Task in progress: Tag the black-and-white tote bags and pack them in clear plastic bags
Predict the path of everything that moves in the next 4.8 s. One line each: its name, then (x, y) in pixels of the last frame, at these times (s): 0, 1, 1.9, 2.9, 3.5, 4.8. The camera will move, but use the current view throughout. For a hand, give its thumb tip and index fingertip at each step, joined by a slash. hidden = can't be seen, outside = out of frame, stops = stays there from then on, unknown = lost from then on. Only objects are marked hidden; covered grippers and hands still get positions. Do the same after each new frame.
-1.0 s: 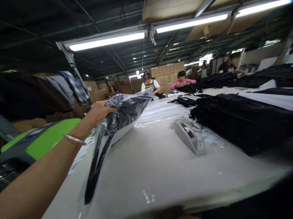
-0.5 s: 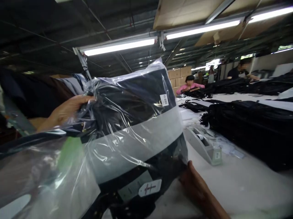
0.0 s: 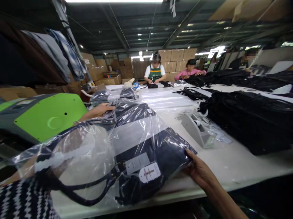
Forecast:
left hand: (116, 107)/(113, 106) (105, 159)/(105, 150) (129, 167)/(130, 157) (130, 161)/(133, 155) (132, 161)/(132, 156) (83, 181)/(81, 193)
right hand: (184, 150)/(184, 149) (181, 157)/(187, 150) (143, 161)/(137, 161) (145, 159)/(140, 158) (143, 158)/(144, 159) (173, 136)/(176, 135)

